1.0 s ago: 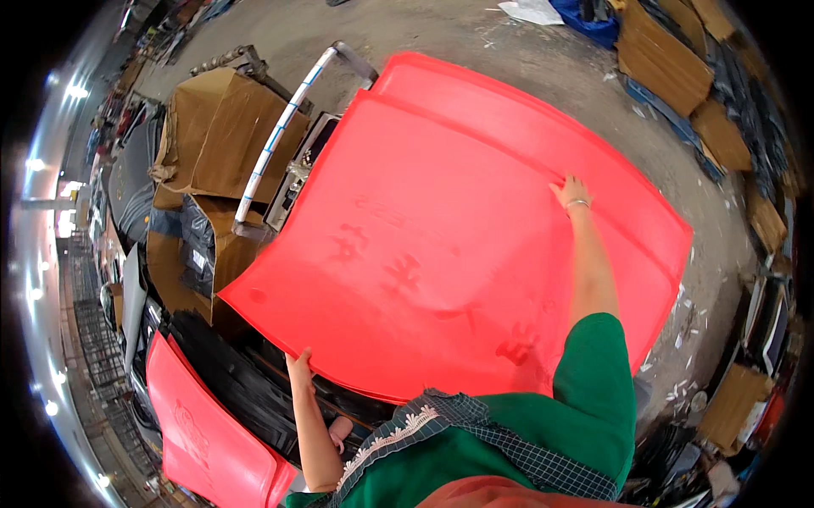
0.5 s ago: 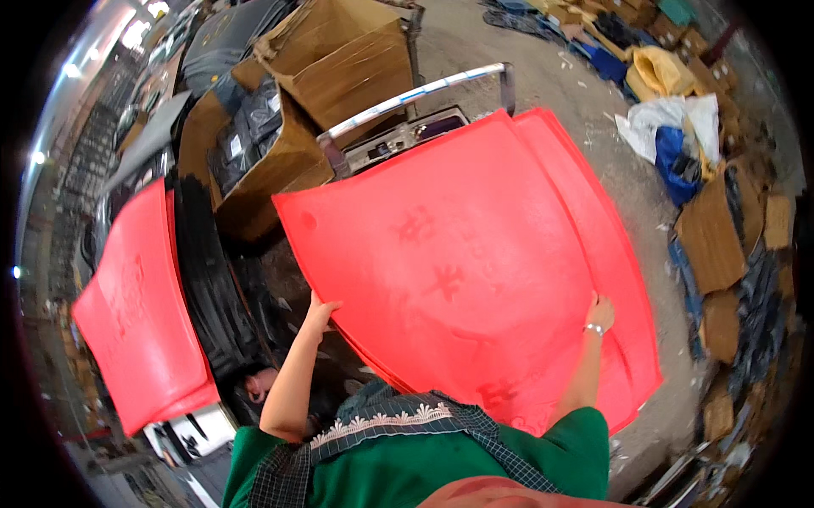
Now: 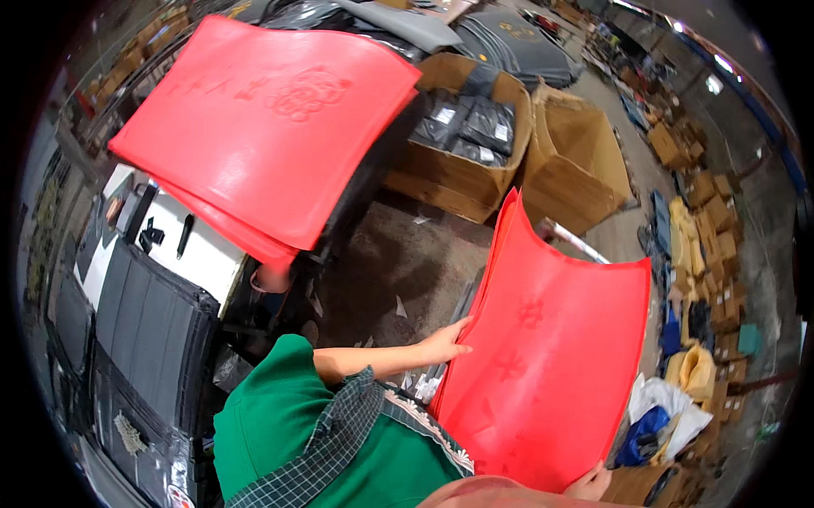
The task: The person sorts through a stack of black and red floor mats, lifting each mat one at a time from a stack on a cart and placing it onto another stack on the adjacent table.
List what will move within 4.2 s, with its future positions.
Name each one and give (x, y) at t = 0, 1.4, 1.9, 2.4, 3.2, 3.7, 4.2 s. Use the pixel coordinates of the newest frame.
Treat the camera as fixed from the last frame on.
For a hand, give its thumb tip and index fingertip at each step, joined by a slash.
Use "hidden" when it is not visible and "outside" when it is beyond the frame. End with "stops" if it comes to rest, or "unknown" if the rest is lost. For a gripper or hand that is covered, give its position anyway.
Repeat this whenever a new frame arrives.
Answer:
red embossed floor mats: (543, 356) (266, 114) stops
red embossed floor mats: (558, 435) (558, 435) (558, 435) (540, 430) (566, 420) (552, 421) (600, 426)
left hand: (469, 347)/(473, 314) (234, 219)/(242, 202) (366, 319)/(388, 317) (443, 399)/(446, 393) (457, 383)/(457, 380) (520, 356)/(514, 344) (553, 365)/(555, 353)
right hand: (600, 462)/(593, 472) (322, 287)/(332, 268) (432, 452)/(458, 457) (453, 453)/(462, 444) (491, 470)/(498, 464) (437, 463)/(459, 453) outside/(503, 497)

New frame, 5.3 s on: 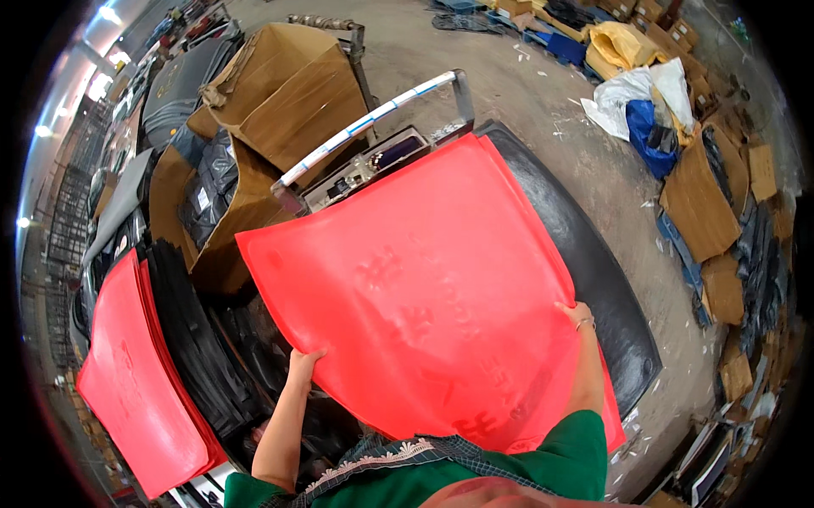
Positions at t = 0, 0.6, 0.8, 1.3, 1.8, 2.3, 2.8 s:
red embossed floor mats: (426, 305) (317, 326) (198, 340) (68, 371) (142, 436) (154, 410) (130, 380)
left hand: (324, 351)/(319, 339) (304, 380)/(299, 365) (223, 417)/(215, 400) unknown
right hand: (555, 304)/(567, 304) (533, 397)/(550, 379) (389, 456)/(431, 426) unknown

